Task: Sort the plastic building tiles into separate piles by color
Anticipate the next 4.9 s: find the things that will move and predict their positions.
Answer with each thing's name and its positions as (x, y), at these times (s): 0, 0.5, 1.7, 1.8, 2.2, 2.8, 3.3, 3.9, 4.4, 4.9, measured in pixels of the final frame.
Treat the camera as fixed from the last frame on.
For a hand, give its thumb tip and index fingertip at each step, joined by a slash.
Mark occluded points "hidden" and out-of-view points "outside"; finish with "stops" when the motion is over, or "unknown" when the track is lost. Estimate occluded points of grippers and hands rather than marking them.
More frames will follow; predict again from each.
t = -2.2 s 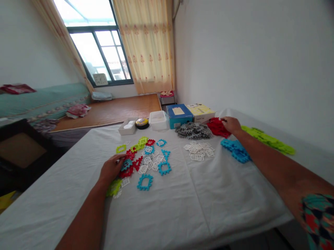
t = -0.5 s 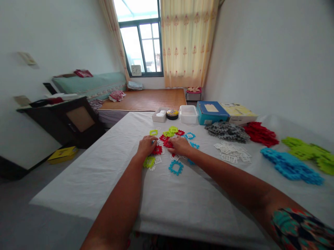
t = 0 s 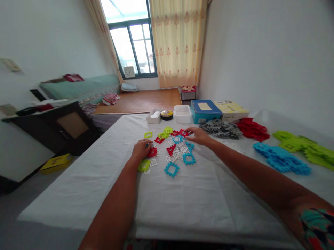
red plastic tile: (183, 133) (251, 121) hidden hidden hidden hidden hidden hidden hidden hidden
white lattice tile: hidden hidden hidden hidden hidden (184, 153) (212, 145) hidden hidden hidden
right hand: (186, 138)/(184, 133) (249, 120)/(253, 120) (205, 137)/(203, 138) (210, 137)/(208, 139) (186, 157)/(183, 153) (185, 157)/(183, 153) (211, 144)/(214, 145) (195, 147)/(191, 145) (185, 158)/(180, 153) (189, 151)/(186, 149)

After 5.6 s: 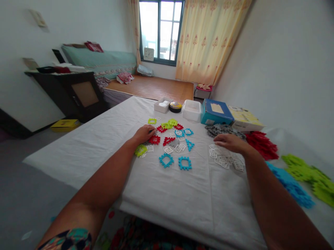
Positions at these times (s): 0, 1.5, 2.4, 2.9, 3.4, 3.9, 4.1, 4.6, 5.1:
white lattice tile: (180, 148) hidden (182, 148) (185, 150) (186, 153) (209, 150) hidden hidden hidden
right hand: (214, 143)/(213, 143) (180, 150)/(178, 149) (180, 153)/(177, 152) (187, 152)/(183, 148) (189, 156)/(185, 152) (204, 146)/(206, 148) (196, 139)/(192, 138) (184, 150)/(182, 144) (184, 151)/(181, 147)

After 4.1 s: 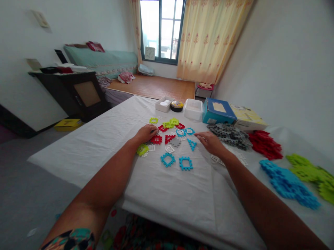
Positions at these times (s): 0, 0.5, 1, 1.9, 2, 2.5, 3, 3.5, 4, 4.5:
blue square frame tile: (181, 133) (181, 133) (181, 133) (181, 133) (181, 133) (184, 147) stops
white lattice tile: (180, 132) (180, 132) (180, 132) (180, 132) (180, 132) (185, 146) (186, 146) stops
right hand: (198, 138)/(194, 138) (186, 149)/(184, 143) (186, 150)/(183, 146) (200, 137)/(197, 134) (188, 142)/(186, 134) (185, 142)/(184, 140) (184, 151)/(182, 146) (185, 148)/(184, 143) (199, 139)/(198, 140) (188, 150)/(187, 145)

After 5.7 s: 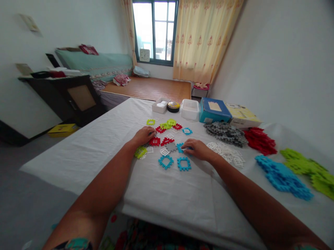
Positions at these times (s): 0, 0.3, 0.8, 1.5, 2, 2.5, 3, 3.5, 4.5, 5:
blue triangle tile: (192, 149) (192, 149) (192, 149) (192, 149) (192, 149) (192, 149) (192, 149) (192, 149) (193, 150) (215, 157)
blue square frame tile: (181, 148) (181, 148) (181, 148) (181, 148) (181, 148) (181, 148) (184, 149) (220, 151) hidden hidden
blue square frame tile: (187, 131) (187, 131) (187, 131) (186, 138) stops
white lattice tile: (185, 149) (206, 145) hidden hidden hidden hidden hidden hidden hidden hidden
white lattice tile: (186, 131) (186, 131) (187, 130) (188, 138) (209, 133) hidden hidden hidden hidden hidden
right hand: (184, 151)/(181, 150) (201, 139)/(198, 139) (188, 139)/(187, 132) (188, 138)/(185, 138) (209, 133)/(207, 136) (185, 144)/(182, 140) (182, 157)/(181, 145) (215, 149)/(214, 147) (191, 156)/(190, 149) (212, 160)/(209, 154)

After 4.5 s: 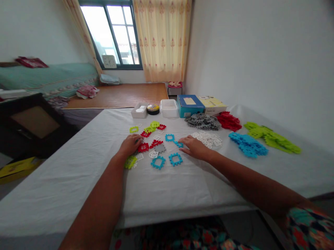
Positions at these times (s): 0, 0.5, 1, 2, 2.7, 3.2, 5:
blue square frame tile: (176, 159) (176, 159) (176, 159) (179, 154) (205, 138) (240, 135) hidden
blue triangle tile: (179, 144) (197, 145) hidden hidden hidden hidden hidden
right hand: (180, 150)/(177, 145) (198, 148)/(194, 144) (227, 146)/(224, 140) (179, 160)/(177, 151) (204, 143)/(205, 136) (238, 129)/(236, 124) (242, 132)/(241, 135)

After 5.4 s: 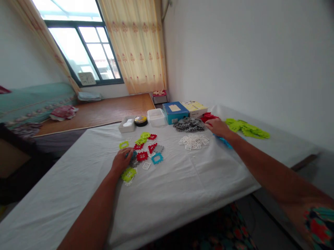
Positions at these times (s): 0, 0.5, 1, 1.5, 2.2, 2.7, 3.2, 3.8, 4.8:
blue square frame tile: (157, 158) (158, 162) (193, 152) hidden hidden hidden hidden hidden hidden
red triangle tile: (152, 148) (152, 148) (152, 148) (152, 148) (152, 148) (152, 148) (152, 148) (152, 148) (152, 157)
white lattice tile: (146, 165) (146, 165) (146, 165) (146, 165) (146, 165) (148, 167) (181, 141) hidden hidden
white lattice tile: hidden hidden (158, 159) (158, 159) (158, 159) (158, 159) (158, 159) (163, 152) hidden
right hand: (204, 127)/(204, 128) (158, 168)/(155, 159) (190, 151)/(192, 152) (223, 130)/(226, 126) (157, 165)/(154, 162) (148, 173)/(147, 167) (179, 138)/(179, 139) (167, 152)/(164, 151) (151, 151)/(151, 149)

